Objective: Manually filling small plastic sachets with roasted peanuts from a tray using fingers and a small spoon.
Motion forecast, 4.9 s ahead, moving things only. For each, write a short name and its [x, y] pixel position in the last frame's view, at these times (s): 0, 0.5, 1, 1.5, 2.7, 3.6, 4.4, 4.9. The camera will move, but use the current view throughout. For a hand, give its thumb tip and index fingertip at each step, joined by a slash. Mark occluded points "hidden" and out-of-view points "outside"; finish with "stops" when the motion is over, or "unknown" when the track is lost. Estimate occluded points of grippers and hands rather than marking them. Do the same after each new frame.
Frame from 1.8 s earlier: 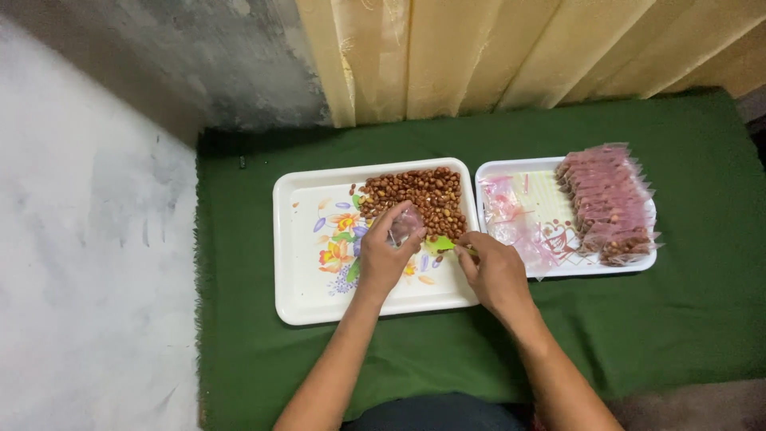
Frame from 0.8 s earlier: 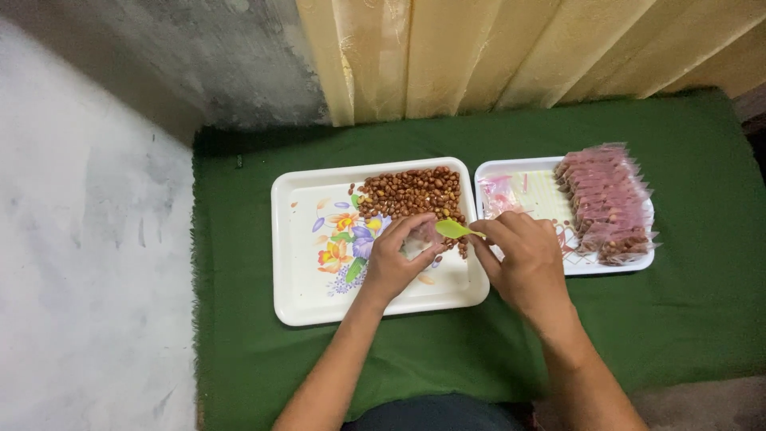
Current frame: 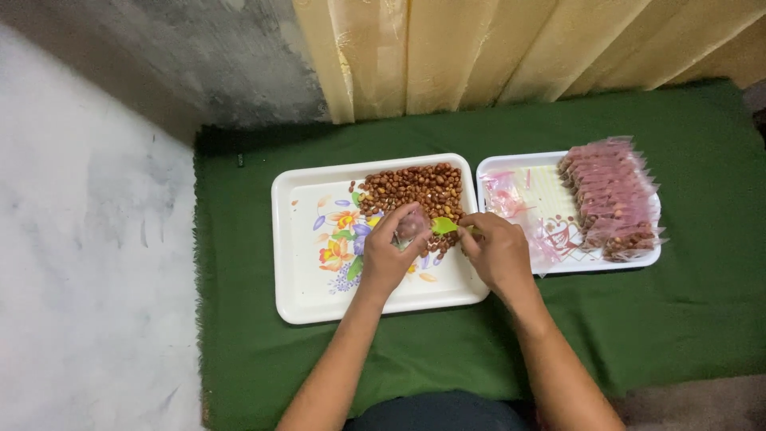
small green plastic spoon: [446, 226] [461, 229] [441, 228] [442, 223] [429, 222] [442, 227] [437, 223] [438, 220]
small clear pinkish plastic sachet: [409, 229] [404, 227] [402, 225] [401, 224] [387, 221] [414, 235] [383, 218] [389, 220]
left hand: [431, 235]/[417, 207] [424, 231]/[410, 204] [420, 230]/[403, 205] [420, 230]/[404, 205] [408, 221]/[389, 198] [436, 239]/[425, 210] [400, 216]/[386, 197] [407, 219]/[390, 197]
right hand: [462, 234]/[461, 228] [478, 235]/[476, 231] [457, 236]/[458, 229] [460, 233]/[458, 224] [442, 229]/[442, 222] [456, 233]/[454, 226] stops

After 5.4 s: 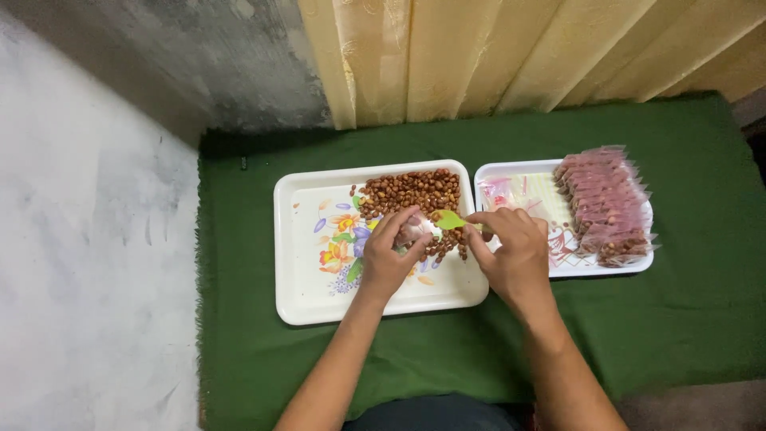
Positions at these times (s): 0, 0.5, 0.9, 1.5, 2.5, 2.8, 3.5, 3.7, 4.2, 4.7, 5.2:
small green plastic spoon: [452, 220] [453, 213] [427, 214] [427, 208] [432, 216] [429, 220] [442, 226] [434, 237] [434, 221] [429, 215] [438, 216]
small clear pinkish plastic sachet: [413, 231] [391, 220] [378, 215] [383, 216] [404, 231] [403, 230] [399, 211] [393, 211] [384, 216] [382, 219] [408, 231]
left hand: [433, 238]/[419, 210] [410, 218]/[395, 193] [396, 213]/[375, 193] [403, 215]/[383, 192] [428, 233]/[416, 203] [429, 233]/[414, 202] [411, 223]/[392, 191] [405, 219]/[393, 195] [407, 220]/[387, 194] [404, 216]/[386, 196] [431, 234]/[417, 203]
right hand: [466, 227]/[467, 221] [471, 223]/[469, 214] [439, 221]/[439, 213] [442, 217]/[444, 210] [450, 224]/[444, 214] [446, 226]/[440, 219] [460, 235]/[456, 225] [454, 245]/[449, 236] [450, 227]/[448, 218] [446, 222]/[448, 217] [456, 220]/[452, 213]

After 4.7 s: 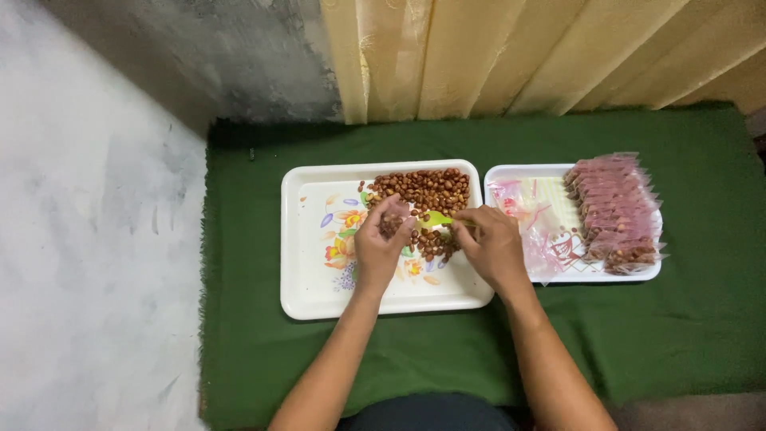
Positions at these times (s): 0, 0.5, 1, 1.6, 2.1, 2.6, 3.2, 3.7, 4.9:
small green plastic spoon: [438, 219] [449, 221] [448, 219] [454, 223] [467, 223] [455, 222] [455, 227] [447, 242] hidden
small clear pinkish plastic sachet: [393, 220] [417, 233] [418, 234] [420, 235] [419, 223] [417, 231] [420, 233] [420, 231] [469, 243]
left hand: [415, 219]/[397, 197] [441, 238]/[428, 206] [442, 240]/[431, 209] [445, 243]/[433, 210] [417, 226]/[422, 206] [431, 235]/[427, 210] [436, 240]/[432, 221] [425, 228]/[429, 221] [469, 236]/[460, 214]
right hand: [455, 227]/[457, 221] [467, 225]/[463, 218] [467, 227]/[463, 219] [475, 232]/[471, 223] [488, 236]/[486, 225] [479, 232]/[475, 222] [479, 234]/[473, 226] [470, 248]/[461, 241] [471, 241]/[475, 233]

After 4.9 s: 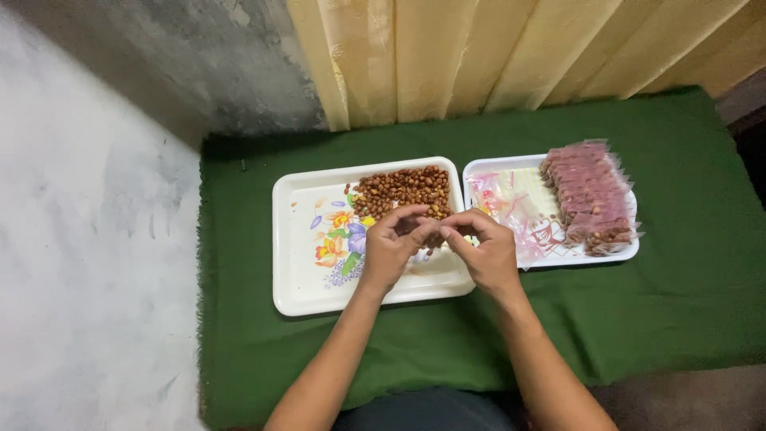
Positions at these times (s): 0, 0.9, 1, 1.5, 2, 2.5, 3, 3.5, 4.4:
small clear pinkish plastic sachet: [431, 232] [587, 240] [587, 242] [588, 242] [592, 245] [595, 244] stops
small clear pinkish plastic sachet: hidden hidden hidden hidden hidden hidden [515, 198] [448, 205] [402, 223]
left hand: [436, 228]/[429, 208] [552, 261]/[563, 240] [559, 266]/[566, 250] [583, 275]/[570, 259] [590, 281]/[574, 259] [545, 251]/[533, 239] [478, 237]/[475, 220] [439, 225]/[434, 188] [417, 244]/[409, 195]
right hand: [440, 233]/[443, 225] [609, 233]/[608, 226] [599, 237]/[596, 231] [591, 243]/[591, 239] [596, 246]/[596, 247] [544, 213]/[536, 193] [536, 200]/[519, 183] [472, 204]/[468, 180] [417, 224]/[423, 195]

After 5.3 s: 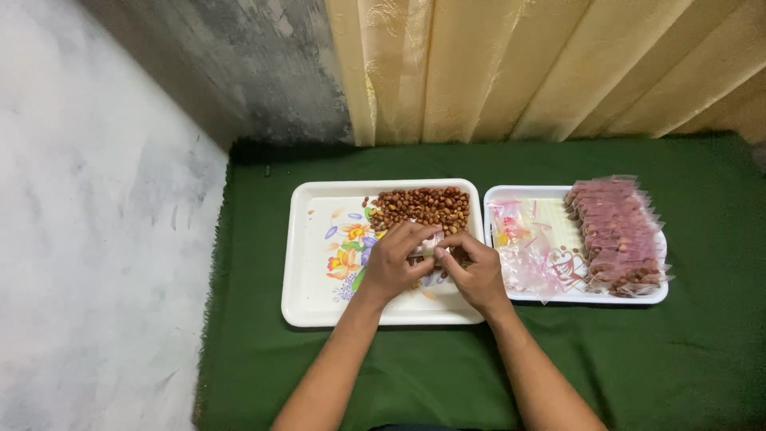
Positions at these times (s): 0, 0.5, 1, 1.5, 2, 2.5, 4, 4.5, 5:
small green plastic spoon: [437, 254] [437, 254] [437, 254] [437, 254] [437, 254] [437, 254] [437, 254] [441, 256] [470, 251]
small clear pinkish plastic sachet: [426, 245] [425, 241] [411, 237] [420, 241] [429, 246] [427, 248] [426, 249] [408, 236] [405, 234]
left hand: [437, 255]/[441, 228] [436, 250]/[433, 222] [427, 241]/[420, 218] [422, 249]/[424, 232] [426, 248]/[429, 238] [442, 263]/[438, 230] [439, 262]/[440, 235] [426, 245]/[416, 219] [426, 243]/[413, 216]
right hand: [436, 252]/[436, 250] [441, 246]/[444, 244] [443, 258]/[443, 247] [447, 253]/[444, 243] [447, 251]/[447, 229] [446, 251]/[449, 233] [439, 254]/[440, 255] [459, 271]/[449, 259] [483, 263]/[481, 252]

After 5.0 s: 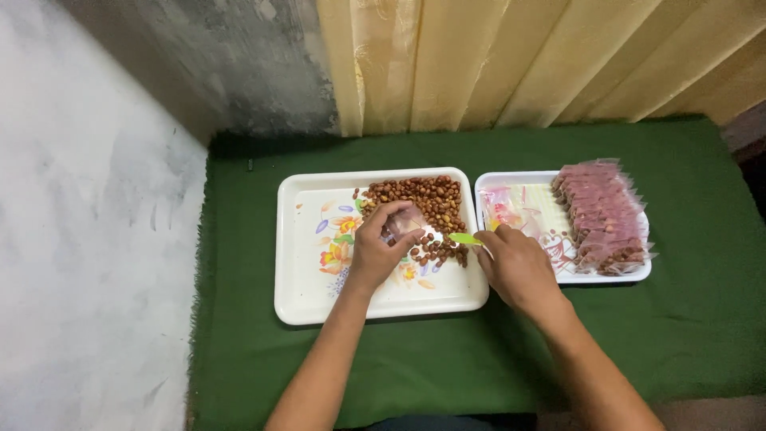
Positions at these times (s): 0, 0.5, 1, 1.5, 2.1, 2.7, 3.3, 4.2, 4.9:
small green plastic spoon: [464, 239] [449, 231] [443, 228] [456, 220] [454, 213] [435, 223] [461, 215] [457, 234] [452, 231]
left hand: [426, 233]/[411, 206] [426, 234]/[412, 208] [429, 237]/[419, 212] [424, 232]/[416, 209] [425, 234]/[415, 207] [418, 226]/[405, 203] [427, 236]/[416, 210] [410, 221]/[394, 198] [414, 228]/[398, 200]
right hand: [481, 250]/[478, 240] [465, 245]/[464, 238] [452, 237]/[452, 231] [471, 230]/[466, 223] [473, 217]/[470, 215] [443, 228]/[445, 231] [477, 222]/[474, 218] [473, 247]/[468, 237] [465, 239]/[464, 234]

